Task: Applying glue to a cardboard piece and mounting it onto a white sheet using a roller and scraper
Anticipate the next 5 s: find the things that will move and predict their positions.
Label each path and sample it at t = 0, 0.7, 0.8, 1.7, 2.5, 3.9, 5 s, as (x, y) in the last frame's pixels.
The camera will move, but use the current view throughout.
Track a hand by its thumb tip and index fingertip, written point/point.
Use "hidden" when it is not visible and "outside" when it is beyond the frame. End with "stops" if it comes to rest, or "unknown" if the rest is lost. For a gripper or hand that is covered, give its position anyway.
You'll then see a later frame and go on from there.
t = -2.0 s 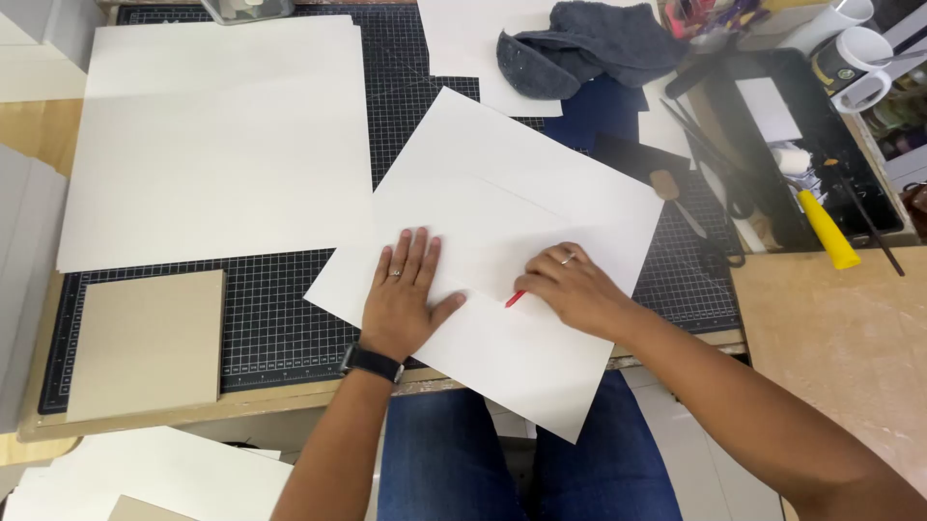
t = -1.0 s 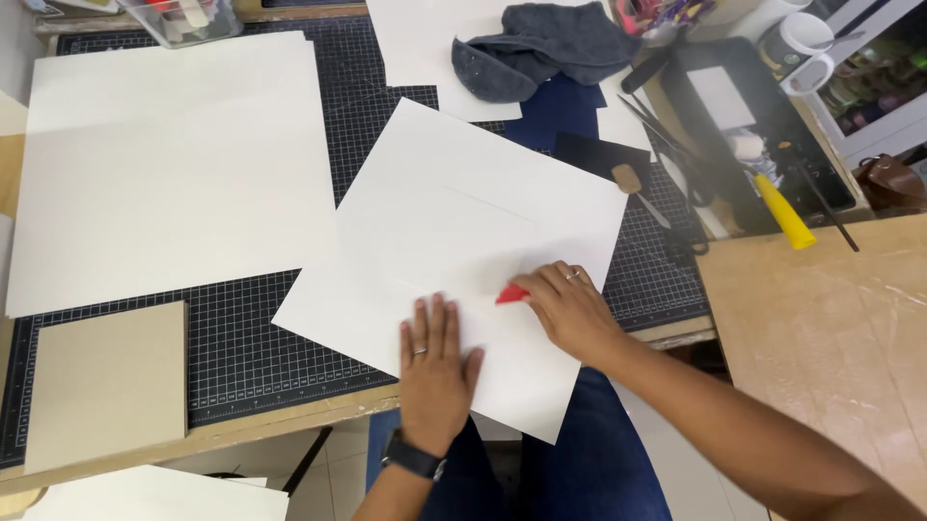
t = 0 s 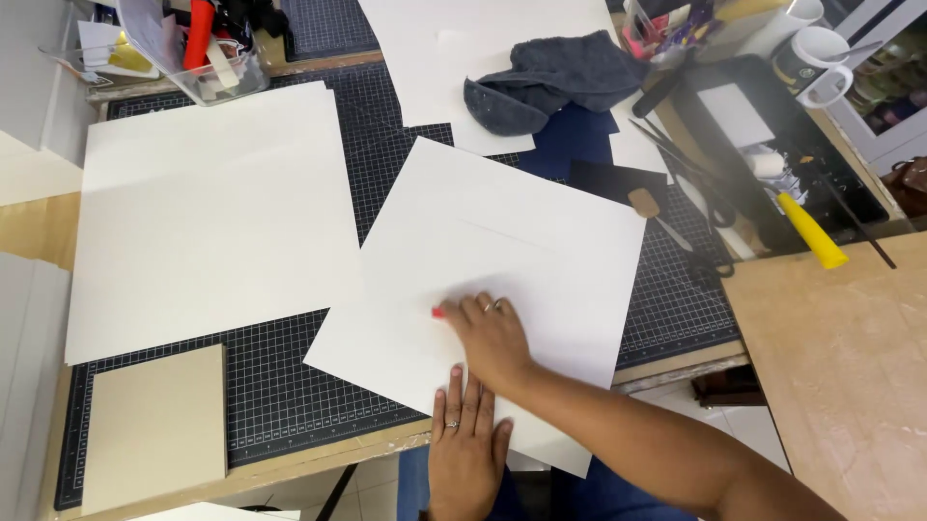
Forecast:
red plastic scraper: (439, 311) (452, 215) (434, 250) (481, 313) (534, 265) (628, 214) (628, 214)
large white sheet: (485, 297) (485, 297) (485, 297) (485, 297) (484, 295) (443, 418) outside
left hand: (509, 420)/(490, 379) (507, 437)/(484, 390) (508, 436)/(484, 390) (506, 441)/(488, 392) (505, 448)/(490, 398) (367, 510)/(364, 514) unknown
right hand: (469, 328)/(444, 308) (474, 234)/(462, 206) (459, 266)/(444, 242) (517, 327)/(481, 304) (555, 278)/(535, 257) (505, 388)/(499, 339) (357, 310)/(381, 280)

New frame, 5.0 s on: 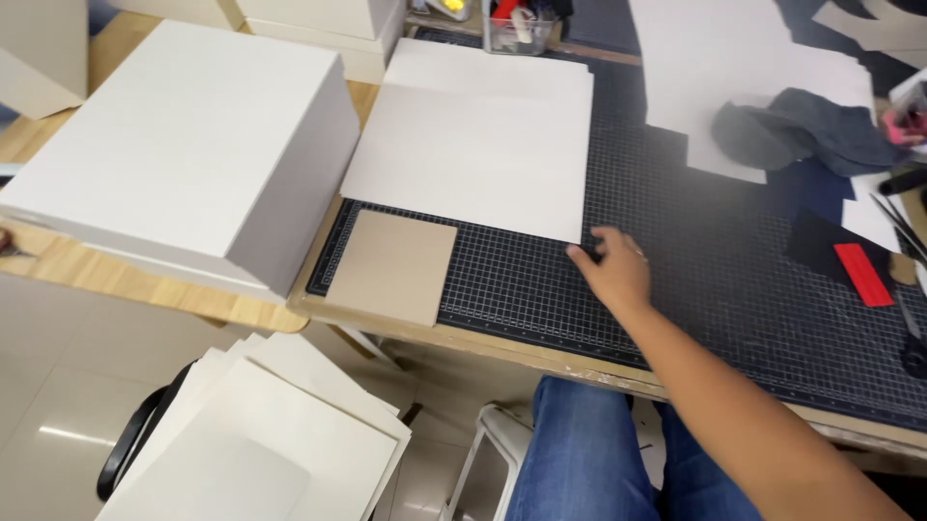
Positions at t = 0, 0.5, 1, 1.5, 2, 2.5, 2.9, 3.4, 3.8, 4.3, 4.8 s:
large white sheet: (478, 133) (478, 133) (478, 133) (478, 133) (479, 131) (473, 130) (476, 129) (582, 210) (709, 264) (700, 276) (689, 282)
square brown cardboard piece: (394, 266) (394, 266) (394, 266) (394, 266) (394, 266) (394, 266) (394, 266) (394, 266) (396, 262) (391, 266) (399, 221)
right hand: (569, 250)/(594, 235) (537, 224)/(591, 212) (530, 220)/(587, 206) (535, 227)/(576, 206) (565, 211)/(587, 208) (567, 199)/(574, 209) (583, 176)/(584, 190) (668, 238)/(680, 232) (811, 330)/(824, 326) (802, 337)/(879, 304) (741, 346)/(767, 311)

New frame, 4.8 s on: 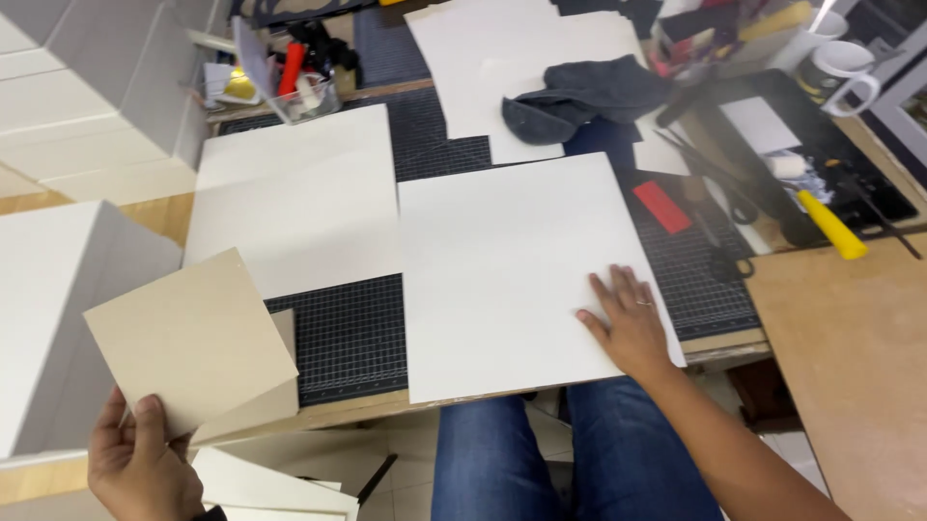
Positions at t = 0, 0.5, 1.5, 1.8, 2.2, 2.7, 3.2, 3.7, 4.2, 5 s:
large white sheet: (524, 275) (558, 231) stops
square brown cardboard piece: (191, 344) (527, 314) outside (925, 349) stops
yellow-handled glue roller: (815, 208) (815, 208) (795, 208) (790, 202) (765, 165) (816, 189) (800, 168) (818, 199) outside outside
left hand: (146, 402)/(118, 391) (471, 342)/(452, 313) (840, 404)/(840, 367) (866, 405)/(866, 364) (793, 369)/(837, 354) (806, 363)/(829, 348) (816, 366)/(822, 360) (804, 362)/(842, 360) (850, 421)/(854, 365) (791, 393)/(825, 344)
right hand: (582, 317)/(594, 277) (651, 323)/(639, 293) (819, 231)/(843, 213) (844, 235)/(831, 195) (806, 189)/(796, 163) (893, 186)/(857, 197) (835, 165)/(831, 155) (884, 181)/(878, 192) outside outside

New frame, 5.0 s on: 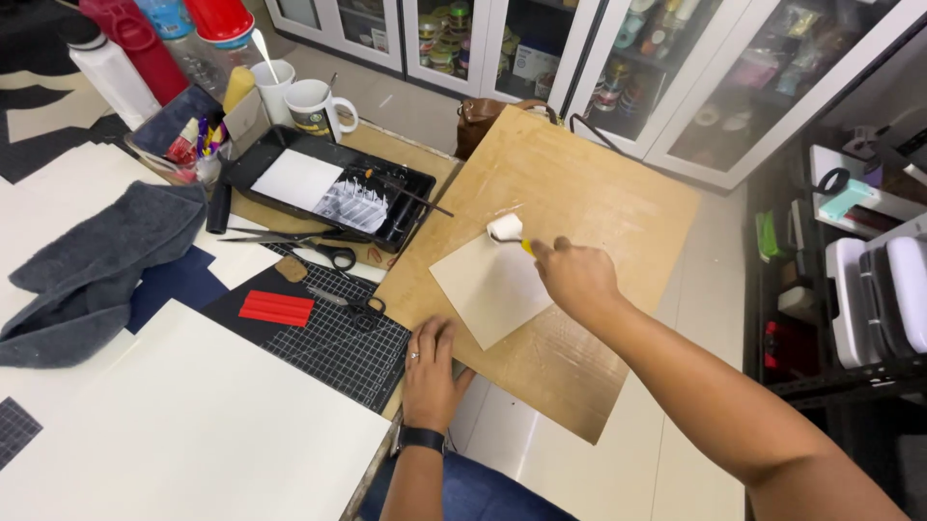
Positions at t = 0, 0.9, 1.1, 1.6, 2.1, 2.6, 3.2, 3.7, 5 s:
yellow-handled glue roller: (529, 246) (513, 258) (541, 319) (529, 333) (507, 326) (490, 318) (459, 284) (575, 296) (576, 250)
left hand: (471, 368)/(453, 323) (470, 371)/(446, 329) (470, 372)/(447, 330) (469, 370)/(443, 329) (468, 369)/(441, 328) (470, 372)/(437, 327) stops
right hand: (540, 264)/(537, 247) (528, 277)/(523, 264) (565, 340)/(563, 334) (556, 349)/(546, 339) (531, 342)/(527, 335) (513, 328)/(510, 323) (481, 298)/(474, 290) (603, 298)/(586, 291) (606, 249)/(583, 246)

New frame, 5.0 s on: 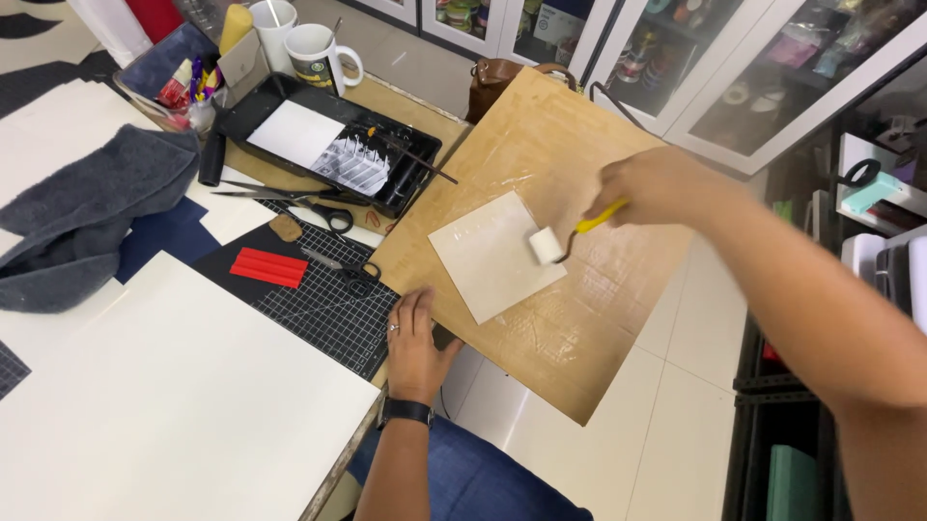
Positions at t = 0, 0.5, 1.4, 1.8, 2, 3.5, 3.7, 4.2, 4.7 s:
yellow-handled glue roller: (584, 226) (590, 194) (472, 211) (465, 211) (536, 178) (559, 268) (494, 233) (479, 249) (464, 262)
right hand: (616, 227)/(592, 222) (618, 196)/(594, 188) (497, 210)/(476, 202) (489, 208)/(469, 201) (564, 176)/(544, 167) (574, 290)/(570, 272) (505, 259)/(504, 236) (492, 270)/(490, 251) (477, 287)/(477, 265)

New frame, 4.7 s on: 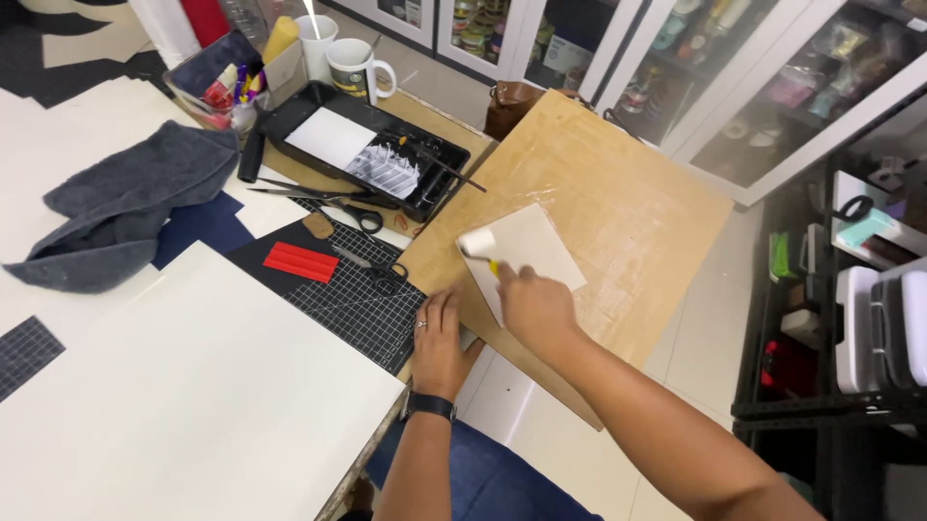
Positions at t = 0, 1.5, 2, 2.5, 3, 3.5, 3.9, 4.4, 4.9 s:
square brown cardboard piece: (520, 265) (520, 265) (520, 265) (520, 265) (519, 264) (542, 254) (538, 240) (543, 237) (356, 327)
yellow-handled glue roller: (494, 266) (554, 225) (513, 213) (414, 188) stops
left hand: (481, 344)/(459, 294) (482, 343)/(459, 294) (480, 344)/(463, 297) (495, 355)/(475, 297) (534, 336)/(485, 306) (495, 306)/(468, 279) (511, 286)/(475, 250) (507, 289)/(468, 257) (312, 412)/(256, 388)
right hand: (504, 290)/(504, 270) (565, 248)/(561, 229) (531, 236)/(522, 214) (451, 189)/(451, 173) (560, 284)/(576, 270) (612, 248)/(598, 242) (586, 250)/(593, 224) (570, 261)/(577, 240) (421, 337)/(419, 310)

